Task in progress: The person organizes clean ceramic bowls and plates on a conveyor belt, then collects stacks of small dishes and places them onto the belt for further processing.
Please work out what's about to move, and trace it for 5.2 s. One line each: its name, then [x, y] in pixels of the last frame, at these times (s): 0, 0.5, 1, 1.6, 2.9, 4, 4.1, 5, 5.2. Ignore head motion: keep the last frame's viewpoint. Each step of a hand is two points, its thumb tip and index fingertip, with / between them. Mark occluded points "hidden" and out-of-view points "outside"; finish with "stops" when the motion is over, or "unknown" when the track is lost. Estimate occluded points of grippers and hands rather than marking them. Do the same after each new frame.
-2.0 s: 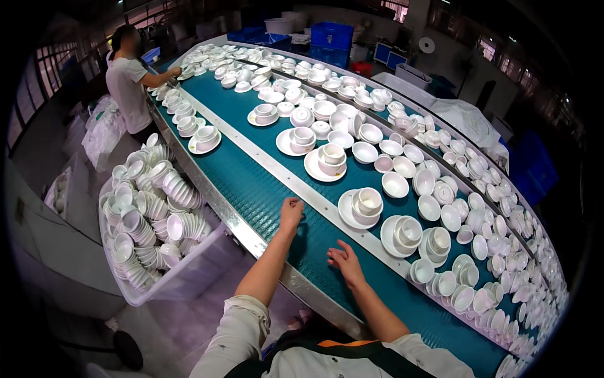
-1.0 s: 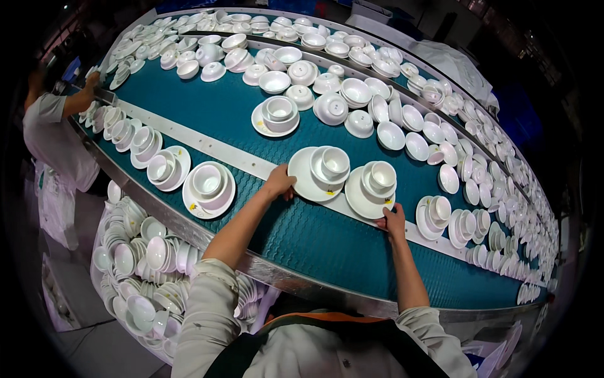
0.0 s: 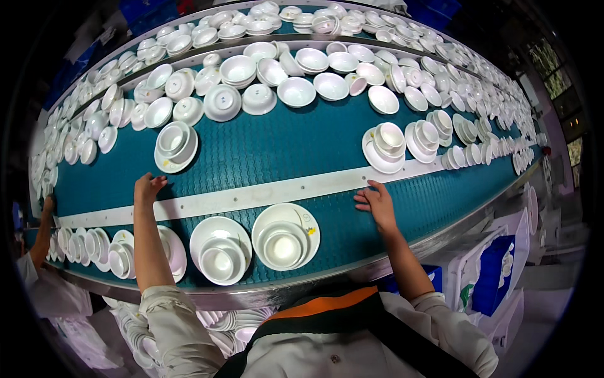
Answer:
white plate with stacked bowls and cup: [221, 249] [221, 249] [221, 249] [221, 249] [228, 246] [241, 246] stops
white plate with stacked bowls and cup: [176, 146] [203, 146] [350, 179] [355, 216] [362, 225] stops
white plate with stacked bowls and cup: [384, 147] [393, 153] [401, 184] [407, 206] hidden [418, 214] stops
white plate with stacked bowls and cup: [422, 141] [422, 141] [422, 141] [422, 141] [422, 141] [422, 141] [422, 141] [443, 200] [461, 194]
left hand: [151, 169]/[158, 172] [189, 164]/[189, 165] [319, 177]/[317, 176] [322, 226]/[316, 231] [203, 238]/[202, 239] [236, 227]/[231, 217] [304, 224]/[304, 213] [385, 196]/[383, 193] [415, 176]/[412, 168]
right hand: [367, 190]/[368, 183] [401, 171]/[405, 169] [415, 195]/[417, 190] [421, 213]/[422, 208] [217, 222]/[222, 210] [426, 178]/[426, 172] [434, 177]/[435, 175] [437, 216]/[438, 213] [459, 209]/[456, 209]

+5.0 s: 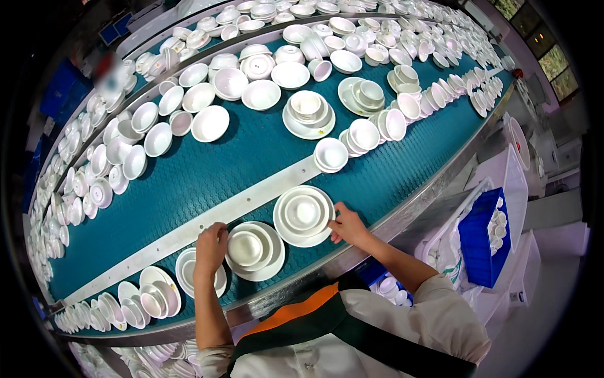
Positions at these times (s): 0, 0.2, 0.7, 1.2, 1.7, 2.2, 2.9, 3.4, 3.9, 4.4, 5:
white plate with stacked bowls and cup: [309, 114] [309, 114] [305, 115] [315, 116] [297, 109] [371, 179] [353, 203] [360, 198] [375, 199] stops
white plate with stacked bowls and cup: [362, 95] [362, 95] [355, 102] [354, 100] [345, 68] [435, 159] [382, 179] [389, 175] [413, 170] stops
white plate with stacked bowls and cup: [404, 80] [404, 80] [404, 80] [404, 80] [404, 80] [404, 80] [404, 80] [404, 80] [404, 80] [395, 83] [374, 64]
left hand: [226, 234]/[227, 230] [256, 198]/[253, 187] [284, 130]/[276, 128] [295, 131]/[291, 128] [270, 130]/[267, 128] [316, 211]/[314, 206] [316, 223]/[311, 223] [313, 220]/[303, 214] [319, 222]/[316, 216] [350, 203]/[343, 200] [376, 214]/[369, 212]
right hand: [328, 225]/[333, 217] [346, 214]/[348, 211] [365, 92]/[360, 82] [362, 89]/[353, 86] [358, 48]/[350, 51] [445, 135]/[437, 132] [398, 169]/[394, 163] [403, 173]/[402, 160] [414, 67]/[413, 63] [403, 82]/[398, 82] [384, 57]/[375, 53]

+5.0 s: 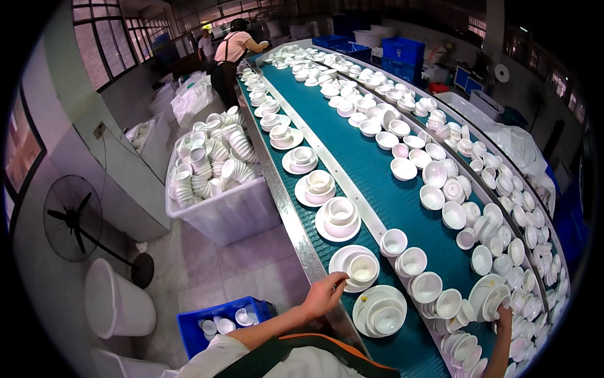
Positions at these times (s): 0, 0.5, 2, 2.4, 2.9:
white plate with stacked bowls and cup: [489, 298] [459, 368] [393, 322] stops
white plate with stacked bowls and cup: hidden outside outside outside [413, 352]
left hand: [344, 284]/[347, 277] [348, 296]/[351, 290] [357, 320]/[365, 313] [373, 344]/[382, 339] [347, 338]/[351, 330]
right hand: [498, 304]/[500, 297] [477, 367]/[478, 361] outside [394, 373]/[404, 369] [380, 354]/[387, 347]

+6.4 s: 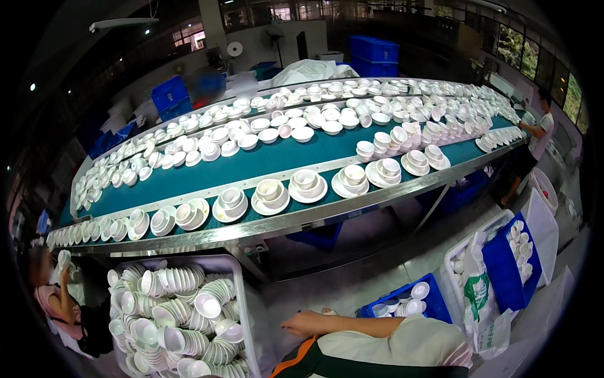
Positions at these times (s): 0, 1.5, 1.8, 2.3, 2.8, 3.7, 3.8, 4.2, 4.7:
white plate with stacked bowls and cup: [484, 145] [484, 145] [484, 145] [484, 145] [496, 179] [465, 168] [463, 162] stops
white plate with stacked bowls and cup: hidden hidden hidden [503, 144] [503, 144] [503, 144] [503, 144] [503, 144] [501, 156]
right hand: [293, 330]/[287, 325] [371, 213]/[367, 209] [436, 183]/[435, 178] [487, 166]/[492, 170] [487, 167]/[488, 167] [459, 181]/[459, 176] [458, 178]/[458, 174] [491, 164]/[492, 166] [498, 165]/[498, 167]

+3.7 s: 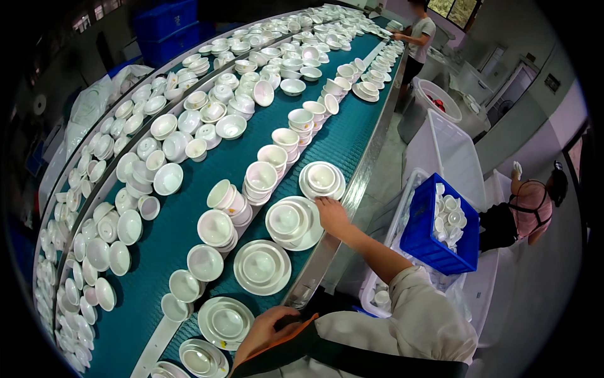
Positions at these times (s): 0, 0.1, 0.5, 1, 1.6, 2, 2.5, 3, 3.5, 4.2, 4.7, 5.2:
white plate with stacked bowls and cup: [366, 91] [366, 91] [366, 91] [363, 96] [341, 127] [333, 138] [332, 152] [335, 145] stops
white plate with stacked bowls and cup: hidden hidden [369, 80] [369, 80] [369, 80] [369, 80] [369, 80] [369, 82] [364, 101] [351, 123] stops
white plate with stacked bowls and cup: hidden hidden [377, 72] [377, 72] [377, 72] [377, 72] [377, 72] [377, 72] [377, 72] [377, 72] [372, 83] [358, 104]
left hand: [296, 325]/[295, 314] [293, 320]/[291, 308] [334, 245]/[334, 243] [355, 190]/[351, 189] [355, 199]/[351, 196] [337, 216]/[331, 213] [338, 208]/[330, 211] [363, 154]/[356, 154] [361, 134]/[355, 132] [336, 141]/[333, 137] [332, 143]/[331, 144] [336, 120]/[332, 117]
right hand: [320, 210]/[317, 201] [317, 212]/[313, 202] [356, 124]/[357, 123] [361, 108]/[362, 108] [339, 144]/[335, 143] [344, 142]/[339, 145] [341, 145]/[345, 145] [363, 97]/[364, 89] [360, 126]/[358, 114] [372, 85]/[370, 81] [366, 101]/[365, 91] [366, 119]/[357, 111]

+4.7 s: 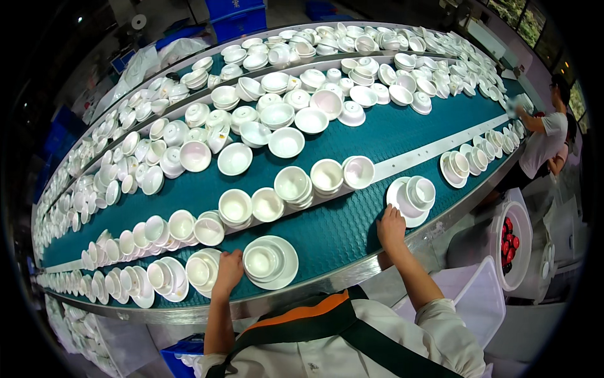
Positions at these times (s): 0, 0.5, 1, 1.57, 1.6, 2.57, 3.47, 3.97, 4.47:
white plate with stacked bowls and cup: [411, 200] [330, 234] [325, 234] [325, 234] [325, 234] hidden hidden hidden hidden
left hand: [240, 259]/[242, 257] [241, 247]/[241, 240] [287, 240]/[286, 231] [306, 239]/[301, 223] [306, 239]/[301, 222] [173, 307]/[167, 300] [170, 354]/[174, 356] [168, 365]/[171, 364] outside
right hand: [379, 222]/[391, 206] [302, 268]/[301, 249] [433, 177]/[437, 171] [417, 195]/[424, 189] [416, 195]/[423, 189] unknown

